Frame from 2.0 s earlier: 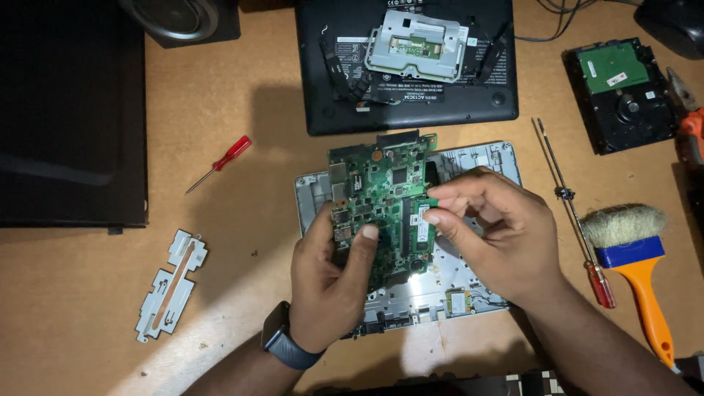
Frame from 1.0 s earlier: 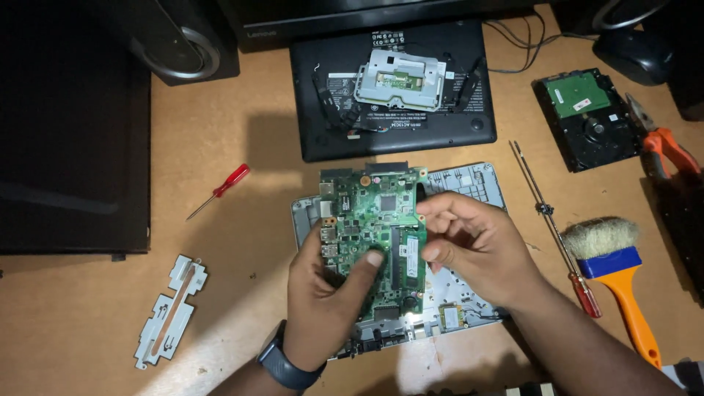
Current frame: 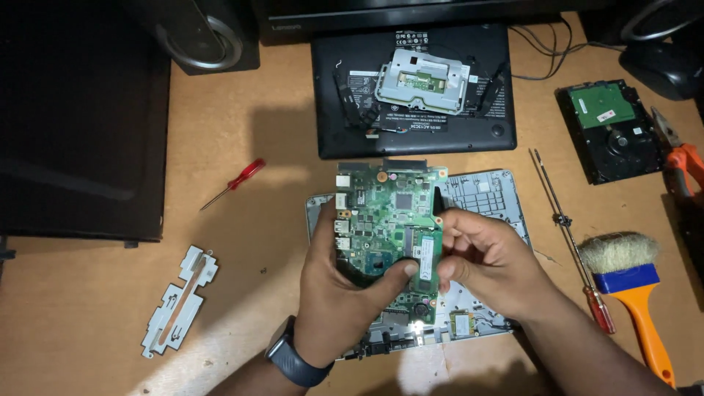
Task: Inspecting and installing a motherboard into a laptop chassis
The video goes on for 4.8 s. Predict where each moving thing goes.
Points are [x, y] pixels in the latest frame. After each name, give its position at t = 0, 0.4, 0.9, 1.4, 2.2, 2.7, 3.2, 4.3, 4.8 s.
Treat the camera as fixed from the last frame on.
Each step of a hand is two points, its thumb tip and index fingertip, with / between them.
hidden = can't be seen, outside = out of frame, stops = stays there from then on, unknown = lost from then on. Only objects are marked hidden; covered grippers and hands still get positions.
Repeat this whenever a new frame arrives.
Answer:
left hand: [411, 263]/[363, 193] [414, 264]/[362, 194] [411, 263]/[360, 196] [406, 259]/[350, 189] [405, 257]/[358, 193] [404, 258]/[356, 193] [404, 259]/[357, 194] [398, 254]/[357, 191] [390, 250]/[360, 194]
right hand: [438, 268]/[434, 245] [434, 271]/[441, 258] [431, 270]/[438, 260] [435, 261]/[439, 252] [432, 261]/[440, 254] [431, 262]/[428, 232] [432, 257]/[445, 254] [435, 248]/[437, 251] [432, 249]/[434, 248]

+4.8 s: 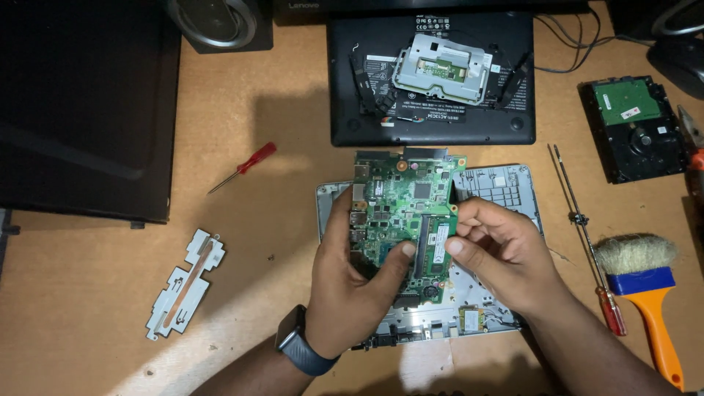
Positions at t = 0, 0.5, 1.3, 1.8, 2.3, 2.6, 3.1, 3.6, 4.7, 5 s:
right hand: [448, 242]/[450, 241] [447, 242]/[451, 245] [447, 241]/[450, 243] [448, 242]/[451, 244] [448, 243]/[449, 240] [449, 242]/[447, 237] [449, 244]/[448, 240] [450, 245]/[448, 235] [459, 249]/[447, 226] [458, 250]/[441, 235]

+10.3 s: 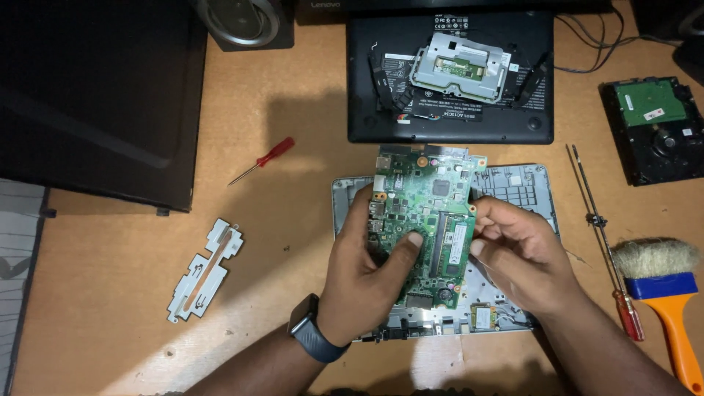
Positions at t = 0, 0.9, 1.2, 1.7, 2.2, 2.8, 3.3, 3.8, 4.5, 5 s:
green laptop motherboard: [420, 221] [421, 221] [421, 221] [421, 220] [420, 221] [431, 216] [434, 212] [447, 209] [439, 215] [436, 208]
left hand: [415, 230]/[402, 179] [416, 231]/[402, 183] [415, 229]/[402, 181] [413, 229]/[400, 178] [413, 229]/[403, 181] [428, 236]/[409, 188] [423, 239]/[408, 179] [421, 234]/[409, 247] [421, 230]/[417, 219] [401, 222]/[406, 229]
right hand: [472, 246]/[464, 233] [473, 246]/[465, 237] [473, 246]/[467, 240] [473, 245]/[464, 235] [473, 239]/[464, 227] [475, 227]/[485, 237] [482, 222]/[484, 228] [498, 208]/[497, 195] [490, 220]/[491, 208] [488, 216]/[484, 203]

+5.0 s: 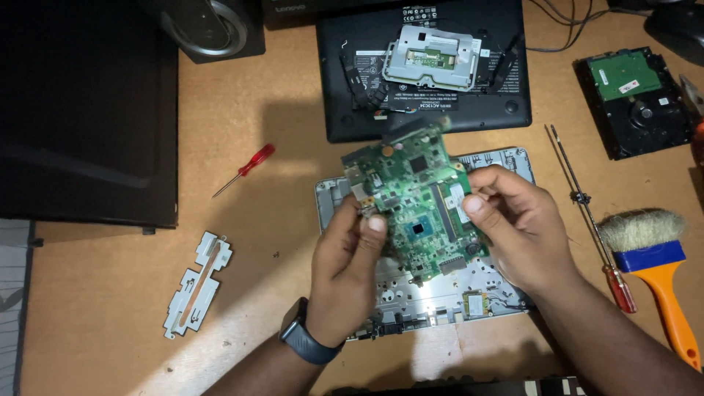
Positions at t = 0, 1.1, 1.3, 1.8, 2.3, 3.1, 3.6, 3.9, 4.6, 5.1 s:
green laptop motherboard: [414, 201] [372, 176] [323, 167] [309, 161] [310, 165] [351, 173] [377, 183] [379, 184] [385, 181] [385, 182]
left hand: [377, 220]/[384, 226] [378, 229]/[379, 220] [345, 210]/[337, 239] [338, 199]/[337, 190] [345, 204]/[327, 271] [378, 218]/[343, 273] [404, 234]/[349, 289] [405, 235]/[351, 287] [413, 239]/[377, 295] [410, 237]/[380, 282]
right hand: [467, 204]/[463, 192] [476, 199]/[462, 197] [517, 174]/[508, 160] [563, 160]/[554, 154] [535, 165]/[536, 154] [484, 193]/[471, 175] [452, 228]/[462, 237] [455, 227]/[456, 233] [456, 217]/[459, 225] [456, 217]/[449, 218]

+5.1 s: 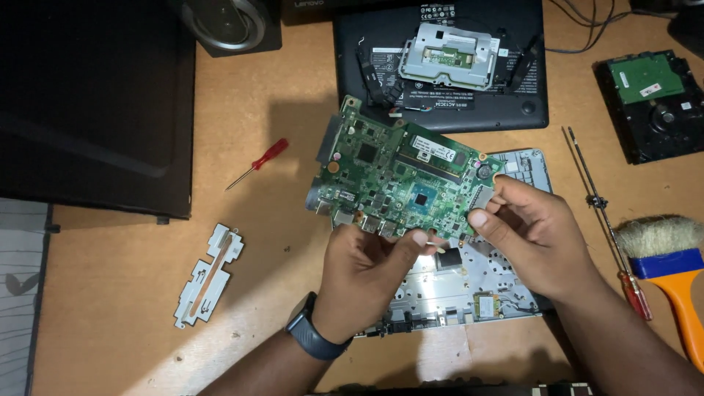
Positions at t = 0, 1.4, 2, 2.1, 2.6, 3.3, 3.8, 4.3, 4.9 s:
green laptop motherboard: [403, 178] [405, 179] [404, 181] [404, 180] [387, 196] [395, 185] [420, 178] stops
left hand: [427, 233]/[396, 278] [431, 236]/[429, 273] [427, 234]/[382, 287] [425, 235]/[371, 288] [408, 216]/[405, 207] [398, 214]/[377, 238] [420, 234]/[363, 269] [411, 227]/[406, 268] [422, 241]/[402, 261]
right hand: [473, 216]/[465, 217] [476, 216]/[473, 221] [481, 214]/[473, 217] [480, 213]/[473, 218] [458, 255]/[453, 241] [463, 245]/[507, 257] [501, 220]/[539, 238] [506, 219]/[535, 226] [505, 219]/[529, 228]

